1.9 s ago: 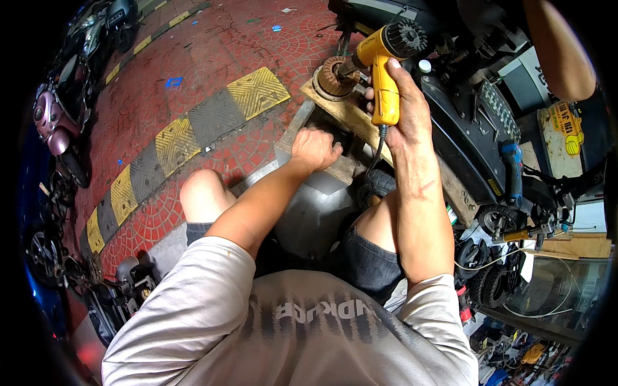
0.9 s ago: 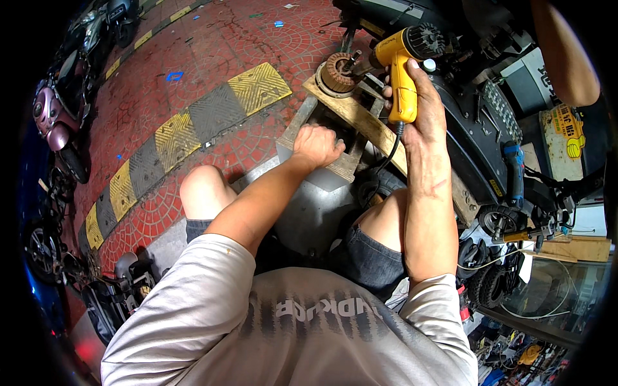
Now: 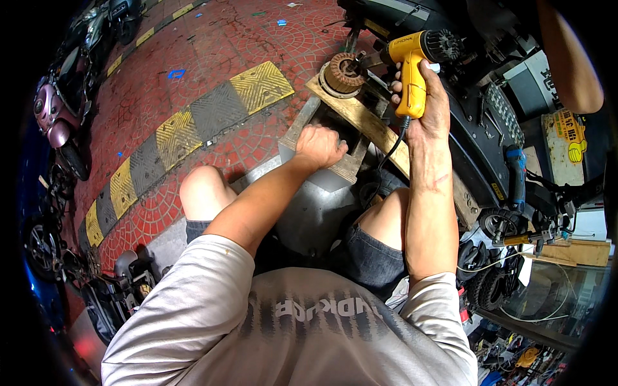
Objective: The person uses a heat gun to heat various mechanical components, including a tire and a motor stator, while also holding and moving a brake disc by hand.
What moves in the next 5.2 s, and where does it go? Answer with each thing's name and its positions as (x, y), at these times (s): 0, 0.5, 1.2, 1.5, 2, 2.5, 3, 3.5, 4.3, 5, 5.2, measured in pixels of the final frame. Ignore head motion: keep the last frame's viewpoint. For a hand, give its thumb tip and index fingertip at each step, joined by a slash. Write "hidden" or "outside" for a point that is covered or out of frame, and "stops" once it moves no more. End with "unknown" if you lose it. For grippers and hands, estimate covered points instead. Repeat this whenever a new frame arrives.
left hand: (345, 146)/(329, 143) (344, 145)/(330, 143) (344, 145)/(330, 142) (348, 145)/(336, 142) (326, 109)/(339, 134) (333, 123)/(343, 147) (334, 135)/(343, 152) (331, 132)/(338, 147) (332, 143)/(336, 159) stops
right hand: (426, 62)/(406, 61) (426, 63)/(406, 62) (412, 65)/(390, 68) (380, 116)/(371, 106) (352, 187)/(355, 159) (337, 184)/(347, 163) (339, 182)/(345, 165) (334, 176)/(338, 160) (342, 187)/(348, 170) stops

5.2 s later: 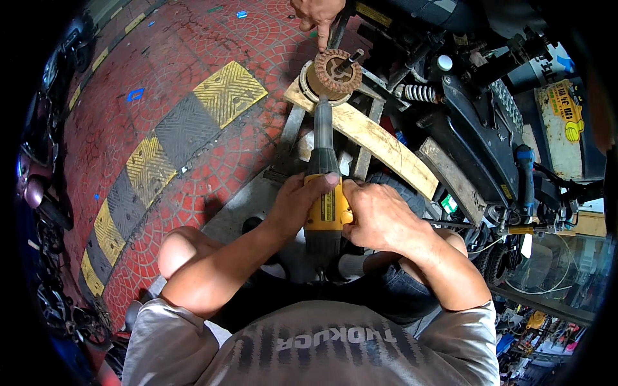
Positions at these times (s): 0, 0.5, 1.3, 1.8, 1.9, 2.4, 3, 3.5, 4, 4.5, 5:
left hand: (331, 176)/(338, 190) (335, 176)/(339, 189) (342, 178)/(343, 193) (344, 174)/(346, 192) (343, 173)/(346, 191) (344, 175)/(345, 193) (332, 172)/(336, 188) (325, 168)/(327, 184) (321, 164)/(323, 181) (338, 162)/(339, 183) (365, 141)/(372, 170)
right hand: (350, 222)/(354, 199) (349, 221)/(353, 199) (355, 222)/(357, 202) (355, 221)/(358, 202) (354, 220)/(358, 201) (354, 219)/(359, 200) (343, 222)/(347, 200) (334, 220)/(336, 196) (331, 219)/(335, 194) (345, 222)/(348, 197) (380, 209)/(379, 184)

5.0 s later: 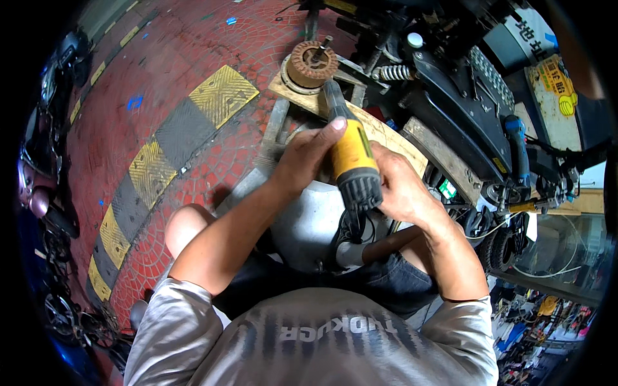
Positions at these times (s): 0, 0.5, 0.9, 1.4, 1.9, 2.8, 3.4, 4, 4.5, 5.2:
left hand: (336, 115)/(350, 146) (296, 69)/(277, 46) (321, 82)/(299, 38) (322, 81)/(297, 36) (325, 82)/(296, 39) (324, 84)/(293, 44) (312, 83)/(290, 54) (307, 91)/(289, 64) stops
right hand: (360, 181)/(358, 158) (400, 128)/(386, 126) (421, 108)/(398, 118) (418, 100)/(397, 111) (418, 94)/(396, 104) (381, 73)/(367, 79) (379, 75)/(362, 75) (357, 79)/(348, 74) (355, 78)/(348, 75) (372, 79)/(358, 77)

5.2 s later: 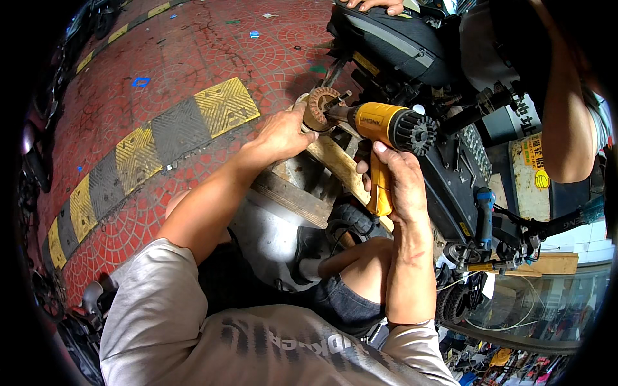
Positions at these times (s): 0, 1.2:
right hand: (378, 144)/(366, 138) (408, 132)/(389, 134)

